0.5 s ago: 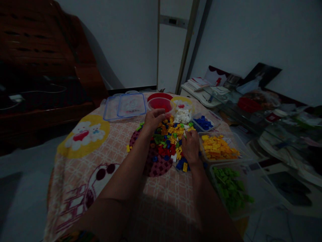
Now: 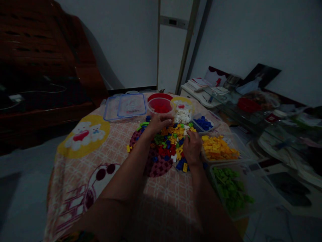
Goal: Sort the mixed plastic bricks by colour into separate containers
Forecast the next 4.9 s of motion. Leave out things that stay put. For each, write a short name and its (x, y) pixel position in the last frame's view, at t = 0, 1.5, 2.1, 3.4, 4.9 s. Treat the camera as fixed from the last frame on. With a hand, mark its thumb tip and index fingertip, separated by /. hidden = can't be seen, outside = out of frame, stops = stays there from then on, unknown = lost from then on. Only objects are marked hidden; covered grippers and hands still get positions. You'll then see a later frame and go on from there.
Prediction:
left hand: (174, 122)/(173, 119) (163, 114)/(159, 106) (177, 129)/(177, 127) (180, 134)/(181, 131) (167, 115)/(166, 113)
right hand: (187, 136)/(184, 132) (168, 149)/(172, 151) (177, 139)/(178, 143) (177, 138)/(179, 130) (178, 145)/(175, 143)

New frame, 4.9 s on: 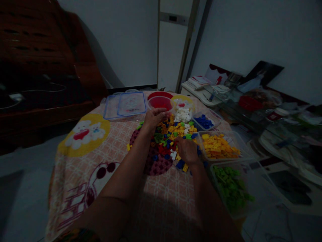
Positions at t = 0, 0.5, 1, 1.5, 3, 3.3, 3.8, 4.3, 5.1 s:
small red plastic brick: hidden (181, 133) (168, 116) hidden hidden hidden hidden hidden hidden
left hand: (167, 114)/(166, 111) (179, 134)/(180, 130) (170, 116)/(168, 116) (161, 109)/(157, 104) (173, 127)/(172, 126) (163, 112)/(160, 112) (157, 108)/(155, 107) (160, 110)/(158, 107) (165, 113)/(164, 111)
right hand: (179, 143)/(175, 141) (182, 135)/(180, 134) (179, 138)/(177, 138) (174, 144)/(172, 141) (179, 138)/(178, 137) (178, 139)/(176, 139) (178, 139)/(176, 140) (174, 146)/(176, 148) (174, 144)/(175, 146)

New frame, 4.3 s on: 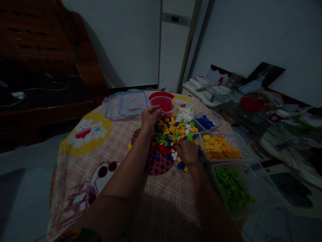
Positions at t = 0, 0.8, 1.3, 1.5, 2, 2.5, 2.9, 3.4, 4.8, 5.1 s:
small red plastic brick: hidden hidden (178, 135) (178, 135) (162, 111) hidden hidden hidden hidden hidden
left hand: (162, 110)/(160, 107) (167, 113)/(166, 111) (178, 135)/(179, 133) (177, 136)/(178, 134) (165, 111)/(161, 112) (157, 107)/(153, 110) (156, 108)/(153, 109) (159, 110)/(156, 107) (169, 114)/(166, 115) (158, 109)/(156, 107)
right hand: (176, 146)/(178, 148) (175, 145)/(176, 146) (179, 139)/(177, 140) (179, 139)/(177, 139) (179, 139)/(175, 138) (173, 144)/(165, 140) (176, 141)/(170, 139) (169, 149)/(169, 148) (182, 135)/(181, 134) (176, 137)/(174, 139)

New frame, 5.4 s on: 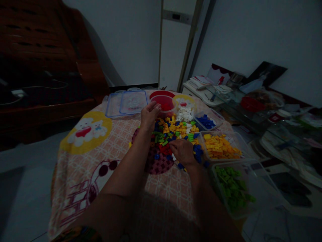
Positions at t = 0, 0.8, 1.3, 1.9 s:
small red plastic brick: hidden (174, 137) (182, 132) (182, 132)
left hand: (161, 107)/(157, 102) (171, 116)/(170, 114) (182, 134)/(181, 130) (182, 133)/(181, 130)
right hand: (171, 146)/(168, 146) (175, 138)/(173, 139) (184, 133)/(182, 135) (184, 132)/(181, 136)

